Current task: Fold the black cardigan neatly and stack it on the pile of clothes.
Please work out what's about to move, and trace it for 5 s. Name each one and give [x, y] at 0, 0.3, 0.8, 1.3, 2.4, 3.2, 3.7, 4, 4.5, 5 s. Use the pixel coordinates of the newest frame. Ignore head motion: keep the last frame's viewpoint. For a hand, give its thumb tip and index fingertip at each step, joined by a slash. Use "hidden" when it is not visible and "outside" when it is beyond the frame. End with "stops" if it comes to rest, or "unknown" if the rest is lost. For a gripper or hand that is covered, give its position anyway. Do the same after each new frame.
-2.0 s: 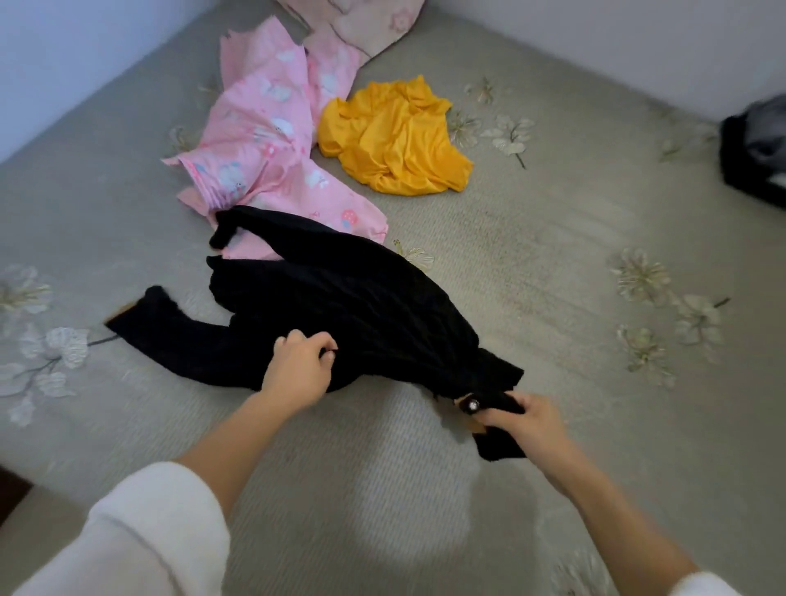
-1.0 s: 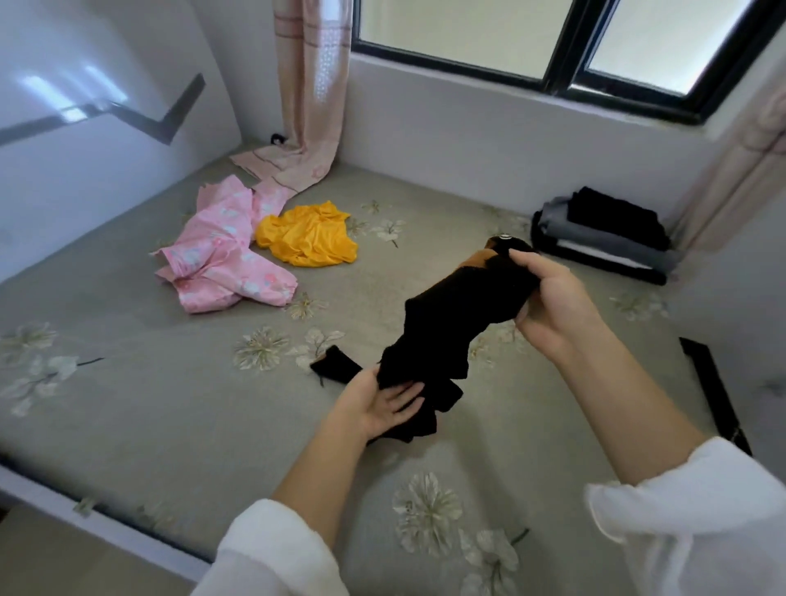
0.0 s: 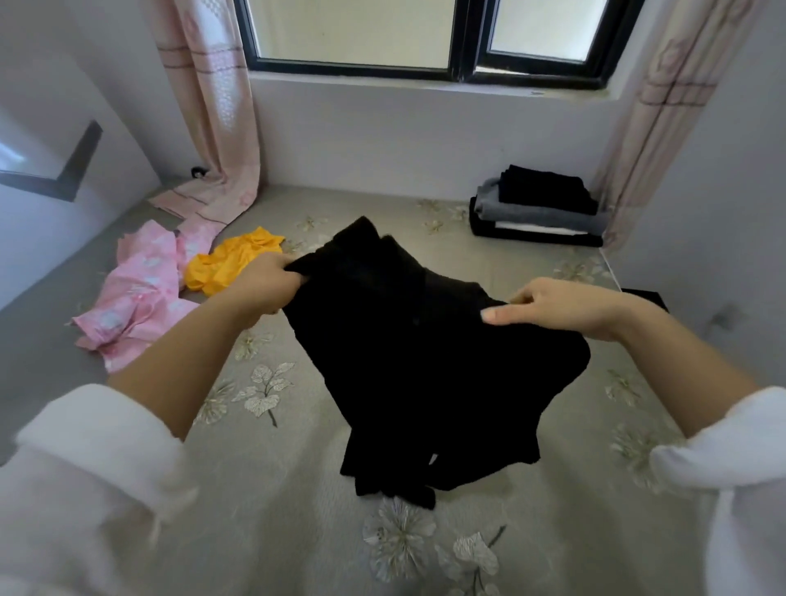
black cardigan with orange trim: [430, 369] [421, 332] [415, 244] [391, 406] [383, 459] [383, 447] [382, 435] [382, 426] [385, 419] [390, 417]
left hand: [306, 275]/[312, 288] [351, 279]/[332, 277] [294, 211]/[304, 186] [287, 456]/[315, 437] [304, 577]/[322, 591] [335, 379]/[336, 369] [337, 366]/[334, 364] [334, 333]/[333, 337] [336, 317]/[331, 317] [370, 363]/[369, 347]
right hand: [479, 317]/[510, 342] [536, 301]/[550, 294] [562, 227]/[547, 211] [496, 472]/[486, 457] outside [436, 383]/[437, 375] [441, 361]/[446, 357] [462, 346]/[469, 348] [470, 338]/[468, 341] [434, 369]/[445, 348]

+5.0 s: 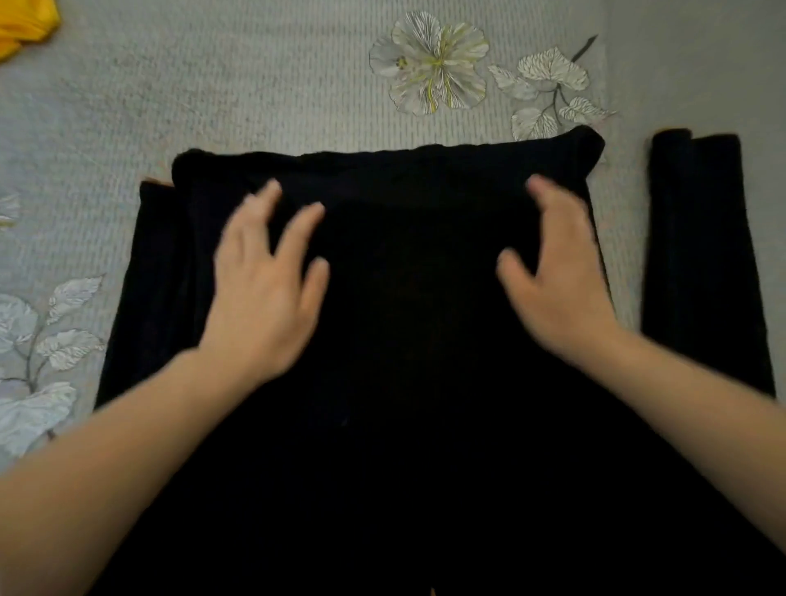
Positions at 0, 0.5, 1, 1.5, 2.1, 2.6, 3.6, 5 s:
black cardigan with orange trim: [399, 406] [408, 432] [402, 439] [474, 510] [433, 490] [445, 494] [418, 470] [398, 500]
left hand: [317, 260]/[304, 209] [346, 340]/[328, 280] [613, 592]/[581, 499] outside/[691, 549] outside/[669, 584] [410, 434]/[430, 398] [255, 289]/[247, 265] outside
right hand: [504, 254]/[534, 185] [552, 364]/[567, 308] [707, 422]/[741, 411] outside [507, 538]/[477, 485] [545, 537]/[531, 447] [539, 534]/[546, 436] [273, 548]/[274, 462]

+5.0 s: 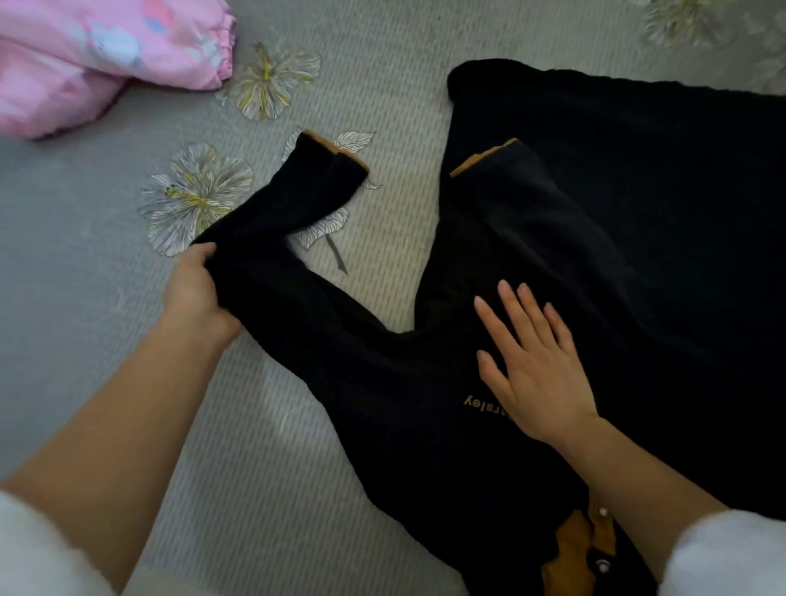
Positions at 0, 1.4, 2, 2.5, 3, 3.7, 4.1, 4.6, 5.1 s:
black cardigan with orange trim: [608, 332] [601, 330] [607, 360] [603, 363] [638, 409] [650, 507] [620, 390] [610, 370] [615, 367]
left hand: [226, 241]/[244, 239] [472, 407]/[466, 347] [461, 441]/[479, 385] outside/[491, 531] [469, 555]/[504, 544] [523, 578]/[531, 587] [543, 266]/[542, 261] [547, 267]/[518, 216] [619, 434]/[584, 360]
right hand: [481, 353]/[484, 298] [716, 268]/[696, 262] [592, 399]/[616, 336] outside/[712, 532] outside/[675, 551] outside [780, 314]/[764, 318] [741, 302]/[777, 274] [776, 422]/[779, 366]

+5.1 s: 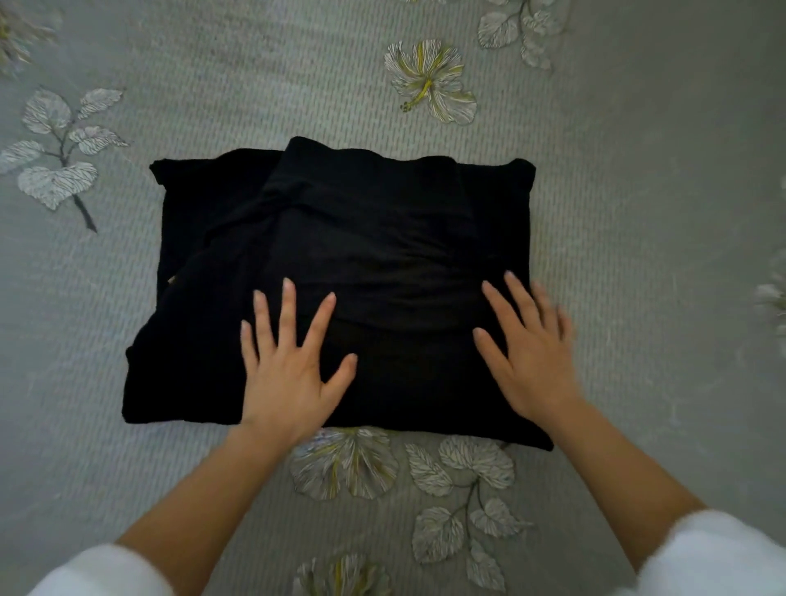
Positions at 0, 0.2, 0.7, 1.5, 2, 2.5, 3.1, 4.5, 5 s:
black cardigan with orange trim: [350, 295] [352, 297] [351, 299] [217, 315] [227, 290] [212, 416] [221, 412] outside hidden
left hand: [354, 354]/[326, 292] [419, 403]/[397, 329] [498, 440]/[482, 372] [173, 394]/[172, 352] [192, 399]/[213, 392] [71, 457]/[64, 445] [142, 422]/[85, 385] outside unknown
right hand: [481, 326]/[491, 279] [541, 311]/[562, 290] [519, 277]/[507, 286] [198, 180]/[212, 127] [281, 263]/[304, 261] [301, 460]/[309, 504] [287, 335]/[308, 283] outside unknown

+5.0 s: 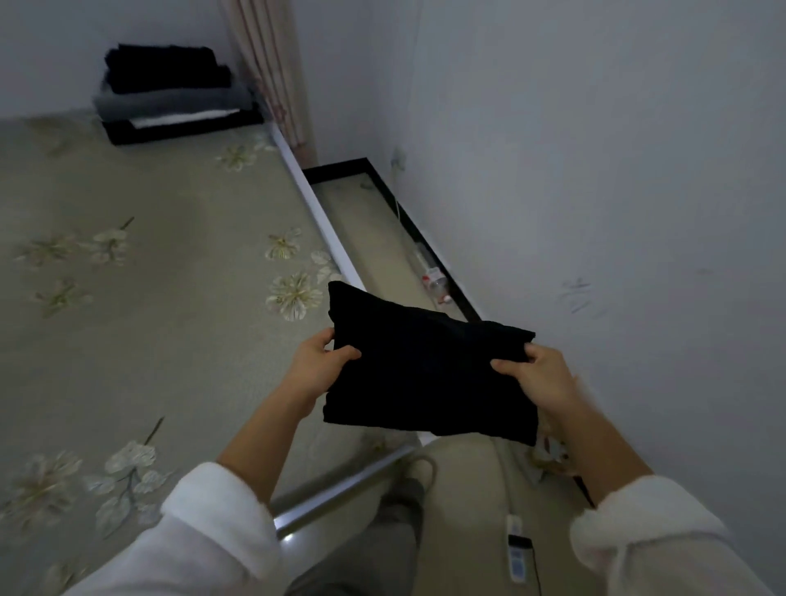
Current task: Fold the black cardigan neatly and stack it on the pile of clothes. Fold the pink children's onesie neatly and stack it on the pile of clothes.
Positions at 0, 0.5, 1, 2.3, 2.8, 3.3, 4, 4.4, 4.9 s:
black cardigan with orange trim: [430, 371] [491, 239] [485, 165] [288, 38] [195, 27] [166, 54] [166, 69] [164, 62] [164, 62]
left hand: [355, 349]/[355, 331] [436, 226]/[427, 222] [439, 161]/[428, 160] [247, 36]/[244, 33] [144, 10]/[145, 9] [108, 46]/[85, 42] [143, 75]/[122, 70] [160, 57]/[142, 62] [225, 80]/[211, 94]
right hand: [490, 364]/[493, 351] [529, 228]/[529, 224] [513, 150]/[509, 147] [305, 21]/[304, 22] [223, 17]/[225, 23] [199, 46]/[210, 44] [192, 76]/[179, 65] [194, 61]/[183, 53] [240, 66]/[227, 67]

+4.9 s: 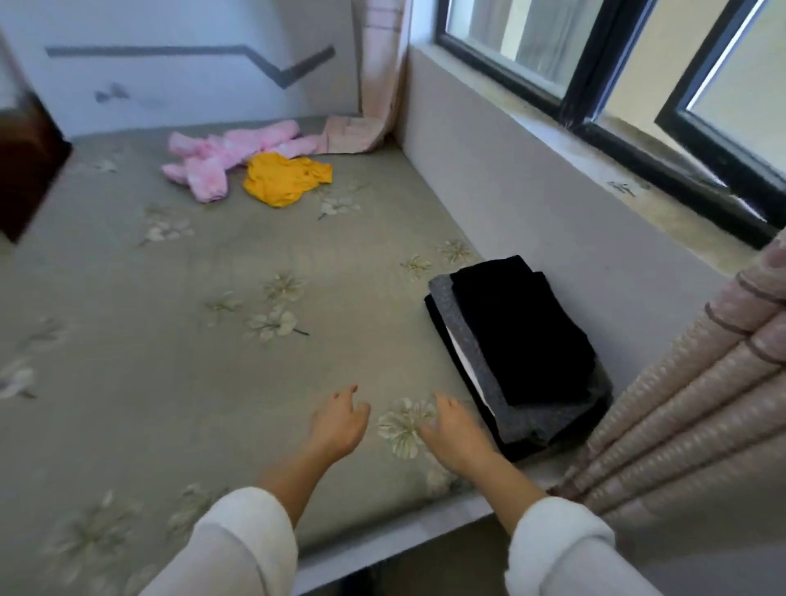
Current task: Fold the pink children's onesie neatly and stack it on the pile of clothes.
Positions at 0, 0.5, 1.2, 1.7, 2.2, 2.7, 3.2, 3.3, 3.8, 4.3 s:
left hand: [363, 403]/[353, 386] outside outside outside outside outside outside outside [89, 139]/[101, 142] [133, 169]/[146, 164]
right hand: [417, 422]/[432, 398] [60, 500]/[95, 447] outside outside outside outside outside outside/[14, 140] [95, 148]/[116, 152] [164, 177]/[178, 164]

